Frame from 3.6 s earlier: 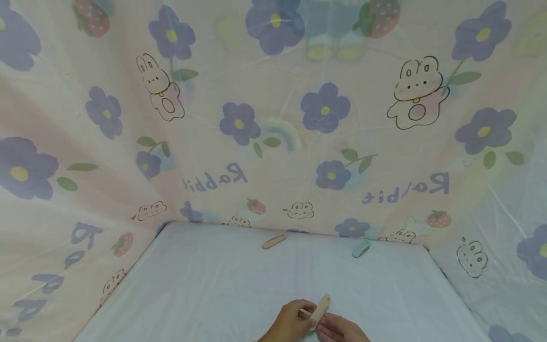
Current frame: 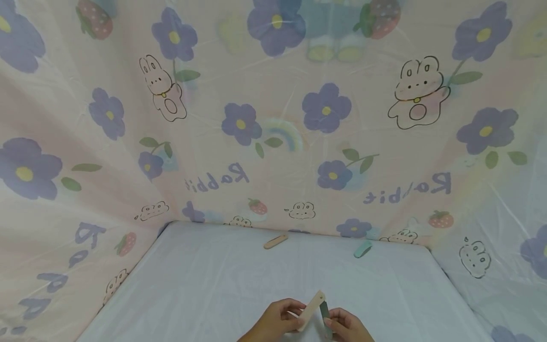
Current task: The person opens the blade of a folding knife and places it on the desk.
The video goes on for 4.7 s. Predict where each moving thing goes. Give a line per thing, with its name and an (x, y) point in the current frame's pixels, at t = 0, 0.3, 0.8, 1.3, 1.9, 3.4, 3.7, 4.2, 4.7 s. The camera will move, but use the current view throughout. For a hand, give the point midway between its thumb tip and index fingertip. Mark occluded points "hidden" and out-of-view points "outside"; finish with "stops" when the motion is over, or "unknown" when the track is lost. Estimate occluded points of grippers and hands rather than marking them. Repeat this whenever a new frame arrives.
beige folding knife: (315, 308) (314, 308) (311, 309) (308, 313) (304, 328) hidden hidden hidden (294, 341)
left hand: (308, 317) (305, 318) (299, 319) (291, 321) (285, 329) outside outside outside outside
right hand: (327, 322) (329, 324) (329, 324) (329, 329) outside unknown

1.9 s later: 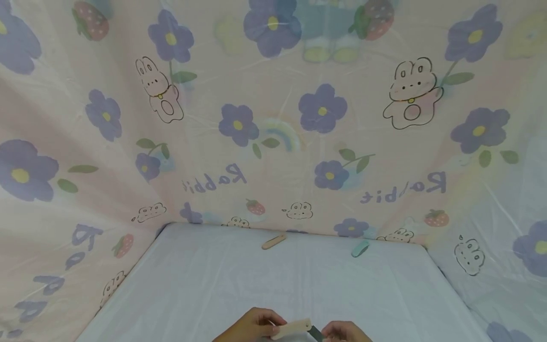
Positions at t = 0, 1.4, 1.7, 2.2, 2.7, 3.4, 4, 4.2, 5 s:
beige folding knife: (302, 327) hidden hidden hidden (291, 341) (303, 326) (318, 283) (320, 271) (313, 265)
left hand: (283, 328) outside outside outside outside (286, 313) (293, 276) (295, 268) (296, 261)

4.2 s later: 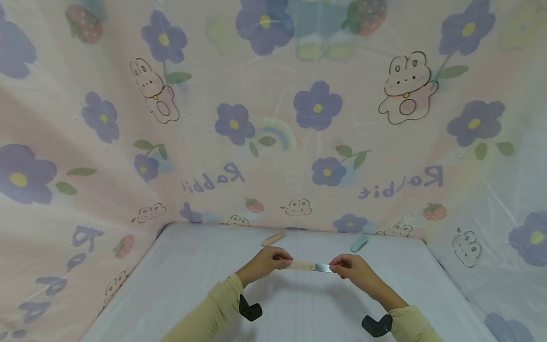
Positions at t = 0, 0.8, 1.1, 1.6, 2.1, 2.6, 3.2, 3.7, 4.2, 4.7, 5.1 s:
beige folding knife: (309, 266) (306, 262) (308, 262) (307, 257) (308, 257) (295, 253) stops
left hand: (294, 264) (295, 258) (295, 261) (295, 262) (295, 262) (287, 252) (272, 242) (272, 246) (274, 248) (279, 247) (285, 243)
right hand: (334, 269) (330, 263) (329, 265) (328, 266) (329, 266) (327, 258) (296, 247) (285, 245) (284, 245) (285, 242) (290, 237)

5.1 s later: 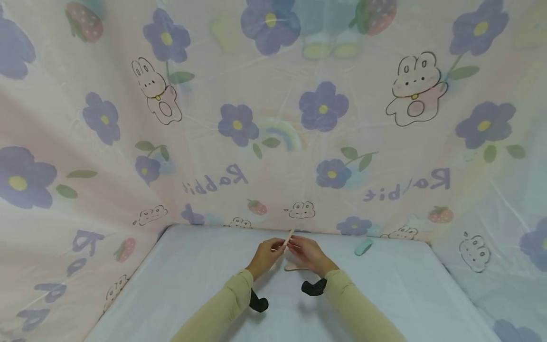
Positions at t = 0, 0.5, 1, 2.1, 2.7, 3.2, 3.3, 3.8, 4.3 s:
pink folding knife: (287, 240) (300, 243) (308, 255) (313, 283) stops
left hand: (289, 246) (300, 252) (305, 265) (313, 290) (313, 295) (310, 295) stops
right hand: (294, 240) (306, 247) (314, 259) (317, 289) (317, 293) (318, 294) (318, 295) (319, 299) (323, 299)

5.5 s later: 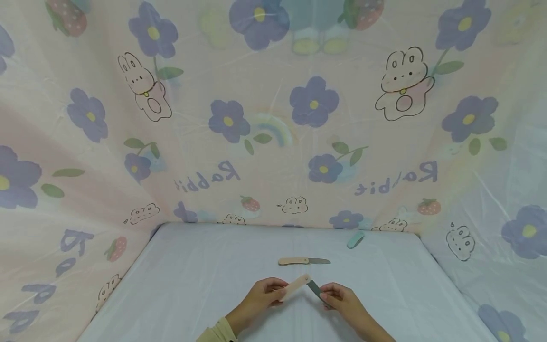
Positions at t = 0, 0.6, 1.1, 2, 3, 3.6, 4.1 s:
pink folding knife: (303, 282) (303, 288) (308, 296) (309, 318) (311, 294) (312, 285) (309, 281)
left hand: (289, 290) (287, 292) (287, 296) (288, 306) (293, 286) (294, 280) (292, 280)
right hand: (324, 295) (328, 297) (332, 299) (334, 313) (333, 290) (331, 281) unknown

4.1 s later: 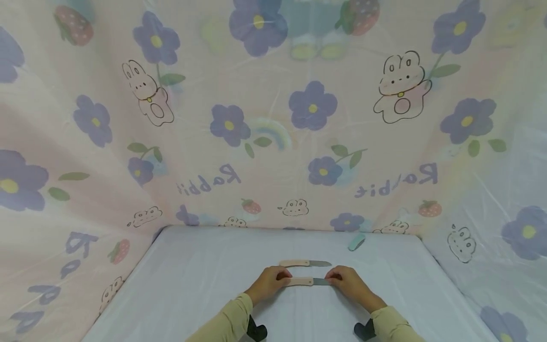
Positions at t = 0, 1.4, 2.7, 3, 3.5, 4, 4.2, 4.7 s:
pink folding knife: (307, 281) (292, 282) (292, 282) (292, 282) (292, 282) (292, 282) (292, 282) hidden
left hand: (293, 281) (304, 269) (344, 250) (349, 250) (357, 250) (356, 248) (355, 250) (351, 244)

